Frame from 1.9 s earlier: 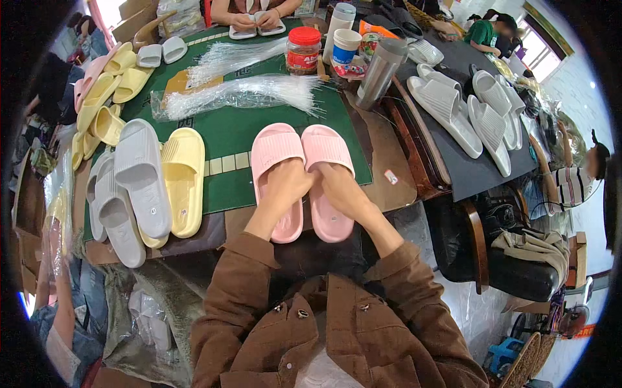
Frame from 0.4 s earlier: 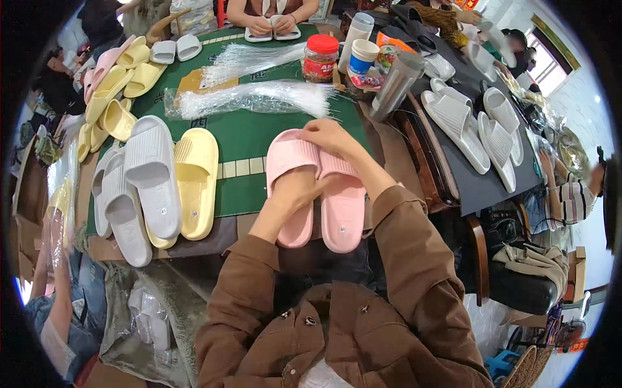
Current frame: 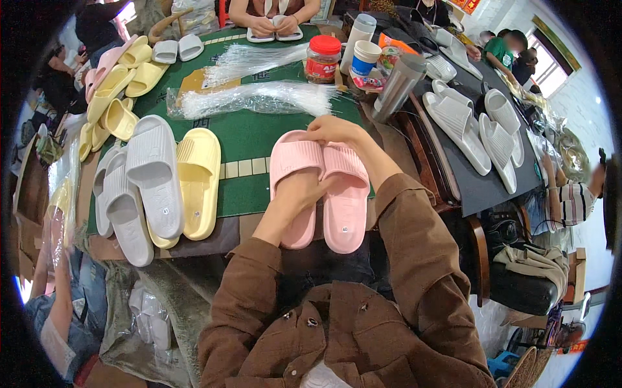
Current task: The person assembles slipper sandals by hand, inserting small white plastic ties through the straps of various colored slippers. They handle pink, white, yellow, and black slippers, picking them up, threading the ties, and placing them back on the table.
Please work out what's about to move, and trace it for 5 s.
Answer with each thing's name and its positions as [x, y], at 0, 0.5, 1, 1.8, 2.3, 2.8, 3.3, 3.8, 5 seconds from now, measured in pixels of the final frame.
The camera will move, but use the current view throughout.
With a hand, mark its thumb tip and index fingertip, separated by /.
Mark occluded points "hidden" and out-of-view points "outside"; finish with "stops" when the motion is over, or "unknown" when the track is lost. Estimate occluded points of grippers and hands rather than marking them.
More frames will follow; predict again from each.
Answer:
pink slipper (left foot): [295, 184] [294, 190] [295, 207] stops
pink slipper (right foot): [345, 192] [344, 193] [337, 203] stops
thin white plastic tie: [309, 136] [320, 131] [315, 138] [315, 118] [302, 126] [305, 129] [306, 130] [307, 130] [314, 129]
left hand: [335, 179]/[318, 165] [332, 182]/[313, 180] [313, 209]/[304, 192] [301, 126]/[304, 129] [295, 126]/[297, 128] [297, 128]/[300, 131] [296, 129]/[298, 130] [298, 130]/[299, 133] [296, 132]/[297, 126]
right hand: [302, 139]/[313, 143] [316, 120]/[323, 125] [316, 123]/[316, 135] [326, 114]/[321, 103] [307, 128]/[307, 128] stops

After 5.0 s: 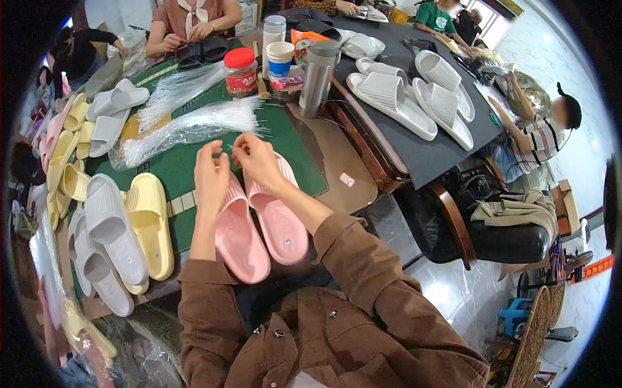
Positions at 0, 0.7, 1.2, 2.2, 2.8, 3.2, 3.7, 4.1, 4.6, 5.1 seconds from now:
pink slipper (left foot): [236, 228] [229, 214] [227, 215] [226, 213] [214, 221] [190, 228] stops
pink slipper (right foot): [277, 209] [278, 208] [273, 203] [273, 203] [260, 208] [233, 219] stops
light grey slipper (left foot): [391, 103] [391, 103] [391, 103] [398, 93] [352, 165] [264, 203] stops
light grey slipper (right foot): [383, 72] [383, 72] [383, 72] [390, 62] [343, 125] [308, 182] stops
thin white plastic tie: [229, 149] [233, 152] [191, 169] stops
left hand: [224, 154]/[225, 148] [271, 217]/[263, 196] [269, 219]/[252, 201] [272, 221]/[257, 212] [250, 224]/[240, 211] [221, 232]/[211, 211] stops
right hand: [236, 148]/[237, 147] [245, 142]/[239, 141] [359, 117]/[355, 106] [411, 79]/[403, 79] [373, 141]/[366, 132] [293, 173]/[292, 170] [295, 191]/[293, 187] [274, 144]/[269, 138] [325, 87]/[323, 86] [349, 125]/[349, 130]

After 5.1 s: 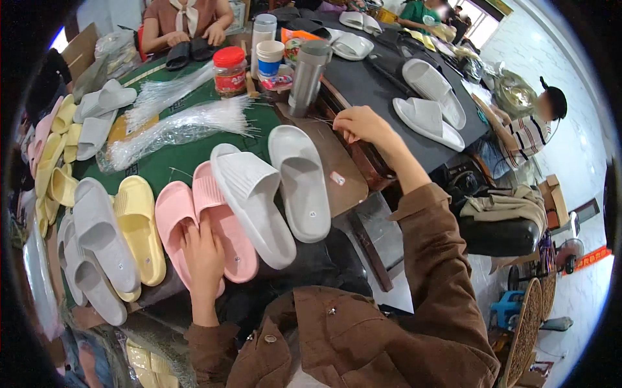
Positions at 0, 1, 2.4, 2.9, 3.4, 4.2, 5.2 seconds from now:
pink slipper (left foot): [179, 229] [176, 231] [170, 210] [180, 226] [181, 231] [87, 246] [59, 280]
pink slipper (right foot): [224, 222] [215, 241] [201, 202] [224, 219] [225, 219] [118, 208] [65, 270]
light grey slipper (left foot): [252, 204] [252, 204] [252, 204] [252, 204] [256, 203] [261, 203] [230, 212]
light grey slipper (right foot): [300, 181] [300, 181] [300, 181] [300, 181] [300, 181] [308, 179] [277, 194]
left hand: [211, 237]/[201, 214] [197, 229]/[193, 208] [203, 235]/[194, 215] [216, 238]/[205, 223] [215, 231]/[205, 213] [110, 227]/[103, 216] [59, 280]/[56, 271]
right hand: [338, 123]/[337, 128] [430, 234]/[426, 239] [389, 320]/[379, 293] [277, 234]/[258, 219] [269, 177]/[233, 159] [263, 178]/[238, 159] [270, 134]/[265, 134]

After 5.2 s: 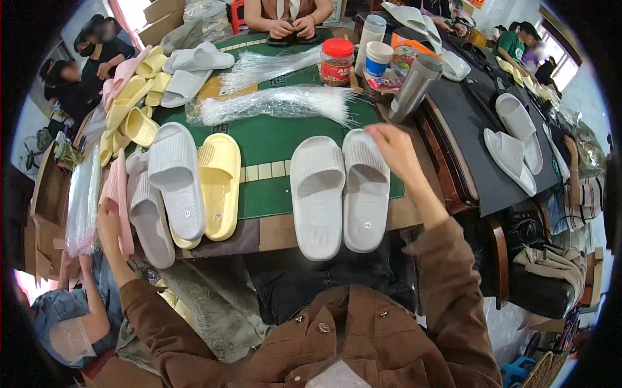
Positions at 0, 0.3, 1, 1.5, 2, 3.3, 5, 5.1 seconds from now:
thin white plastic tie: hidden hidden hidden [380, 96] [407, 115] [334, 216] [363, 210] [362, 209]
left hand: [109, 205]/[109, 197] [107, 206]/[105, 206] [292, 127]/[292, 106] [296, 117]/[286, 99] [296, 117]/[286, 100] [312, 209]/[318, 208] [327, 202]/[322, 191] [330, 199]/[325, 185]
right hand: [374, 131]/[368, 130] [342, 113]/[339, 112] [345, 104]/[346, 103] [400, 89]/[398, 89] [422, 104]/[420, 103] [377, 226]/[366, 225] [363, 217]/[360, 204] [363, 212]/[359, 199]

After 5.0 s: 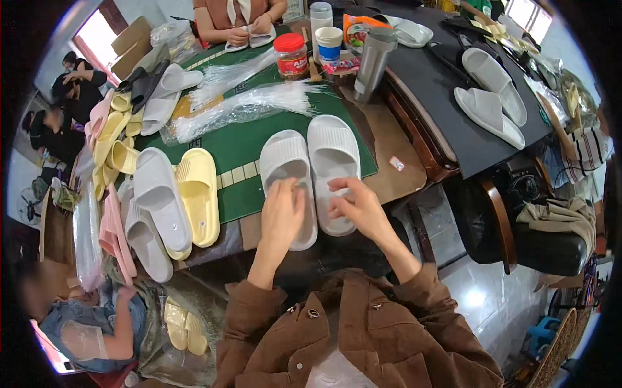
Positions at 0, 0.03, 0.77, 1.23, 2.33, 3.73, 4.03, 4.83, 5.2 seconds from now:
thin white plastic tie: [335, 194] [334, 193] [337, 141] [338, 116] [293, 126] [296, 119] [299, 117] stops
left hand: [298, 193]/[292, 183] [301, 189]/[294, 177] [320, 167]/[306, 163] [321, 165]/[310, 169] [321, 177]/[304, 174] [288, 121]/[289, 119] [292, 122]/[292, 123] [299, 120]/[299, 118] [298, 121]/[299, 120]
right hand: [336, 200]/[332, 189] [335, 196]/[331, 184] [324, 164]/[325, 160] [343, 114]/[350, 113] [294, 113]/[291, 118] [309, 104]/[306, 103] [316, 103]/[312, 105] [310, 111]/[304, 104] [303, 117]/[299, 110]

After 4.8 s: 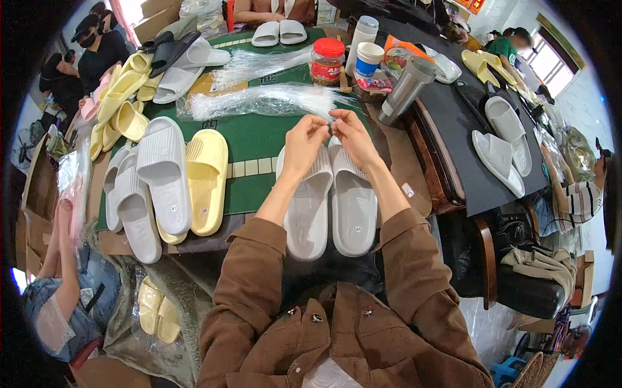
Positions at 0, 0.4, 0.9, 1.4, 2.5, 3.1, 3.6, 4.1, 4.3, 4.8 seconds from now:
thin white plastic tie: [328, 122] [326, 121] [326, 124] [325, 126] [322, 128] [329, 127] [335, 126] [330, 136] [332, 133] [325, 126]
left hand: [324, 128]/[324, 125] [322, 129]/[324, 127] [320, 129]/[321, 129] [322, 129]/[322, 130] [319, 130]/[319, 134] [320, 132]/[321, 133] [331, 146]/[327, 128] [339, 163]/[327, 146] [329, 150]/[326, 141] [318, 132]/[318, 132]
right hand: [336, 121]/[331, 113] [329, 126]/[326, 117] [333, 122]/[331, 121] [329, 124]/[327, 122] [325, 128]/[326, 130] [343, 119]/[340, 119] [345, 118]/[344, 120] [339, 121]/[336, 123] [341, 121]/[339, 122] [338, 128]/[336, 122]

